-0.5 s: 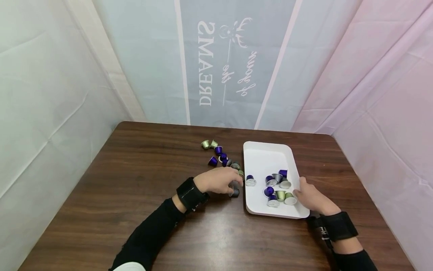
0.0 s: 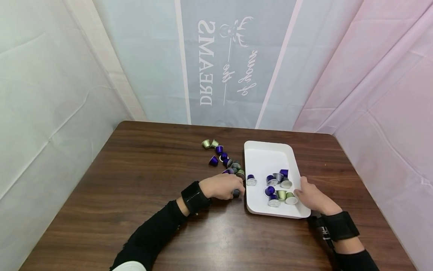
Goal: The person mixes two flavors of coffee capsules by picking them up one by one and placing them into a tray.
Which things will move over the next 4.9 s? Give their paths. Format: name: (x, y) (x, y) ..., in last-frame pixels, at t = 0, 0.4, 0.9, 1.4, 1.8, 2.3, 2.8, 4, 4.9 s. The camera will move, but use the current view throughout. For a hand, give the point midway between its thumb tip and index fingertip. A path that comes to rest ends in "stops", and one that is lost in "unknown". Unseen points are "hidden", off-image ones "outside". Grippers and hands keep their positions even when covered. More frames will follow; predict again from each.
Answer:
gray coffee capsule: (235, 193) (237, 194) (238, 193) (234, 187) (232, 179) (234, 171) (241, 162) (270, 152) (282, 152)
left hand: (240, 198) (241, 201) (242, 201) (239, 194) (238, 186) (239, 174) (245, 164) (274, 154) (290, 151)

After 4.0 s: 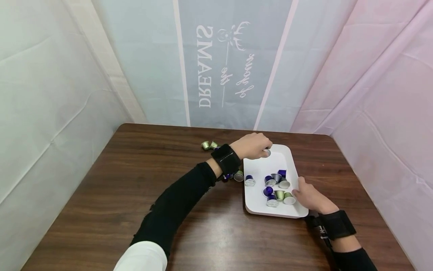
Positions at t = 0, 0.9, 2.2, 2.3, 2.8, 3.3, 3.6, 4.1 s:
gray coffee capsule: (267, 153) (280, 152) (270, 153) stops
left hand: (272, 155) (287, 152) (281, 152) (276, 152) (246, 151) (223, 145) (214, 143) (213, 147)

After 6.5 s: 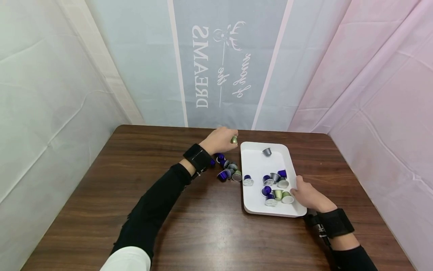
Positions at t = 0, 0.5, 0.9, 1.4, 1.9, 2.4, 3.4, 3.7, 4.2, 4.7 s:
green coffee capsule: (234, 139) (248, 142) (259, 147) (272, 152) (277, 155) (273, 167) stops
left hand: (240, 142) (254, 145) (265, 149) (278, 153) (282, 157) (287, 159) (223, 144) (218, 147) (212, 148) (207, 148)

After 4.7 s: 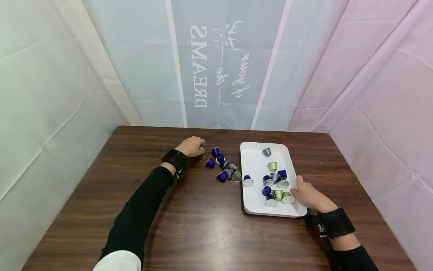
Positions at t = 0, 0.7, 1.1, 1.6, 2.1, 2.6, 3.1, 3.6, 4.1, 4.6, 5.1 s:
green coffee capsule: (203, 148) (206, 145) (212, 142) (225, 138) (239, 138) (251, 141) (262, 145) (268, 151) (271, 153) (275, 157) (277, 159)
left hand: (207, 149) (211, 146) (218, 144) (232, 140) (246, 140) (258, 143) (270, 148) (276, 154) (278, 156) (281, 159) (281, 161)

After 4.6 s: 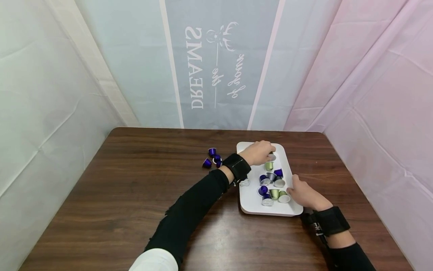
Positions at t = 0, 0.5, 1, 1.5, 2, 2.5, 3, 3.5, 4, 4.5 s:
green coffee capsule: (271, 157) (273, 159) (268, 170) stops
purple coffee capsule: (212, 152) (212, 152) (212, 152) (212, 152) (213, 152) (214, 151) (209, 149) (199, 146) (201, 145) (212, 144)
left hand: (276, 158) (277, 161) (276, 158) (251, 150) (227, 148) (219, 153) (213, 154) (205, 149) (207, 147) (219, 146)

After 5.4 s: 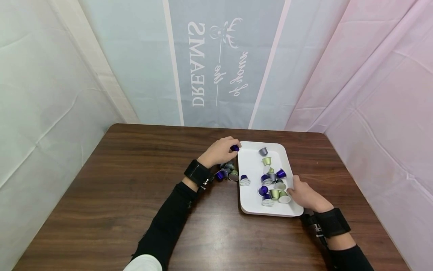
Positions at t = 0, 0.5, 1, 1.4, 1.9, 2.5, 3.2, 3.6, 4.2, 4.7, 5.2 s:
purple coffee capsule: (235, 148) (242, 150) (251, 152) (256, 156) (260, 158) (264, 169) stops
left hand: (243, 151) (251, 152) (260, 155) (265, 158) (268, 162) (266, 159) (245, 154) (233, 153) (218, 161) (216, 163) (208, 161)

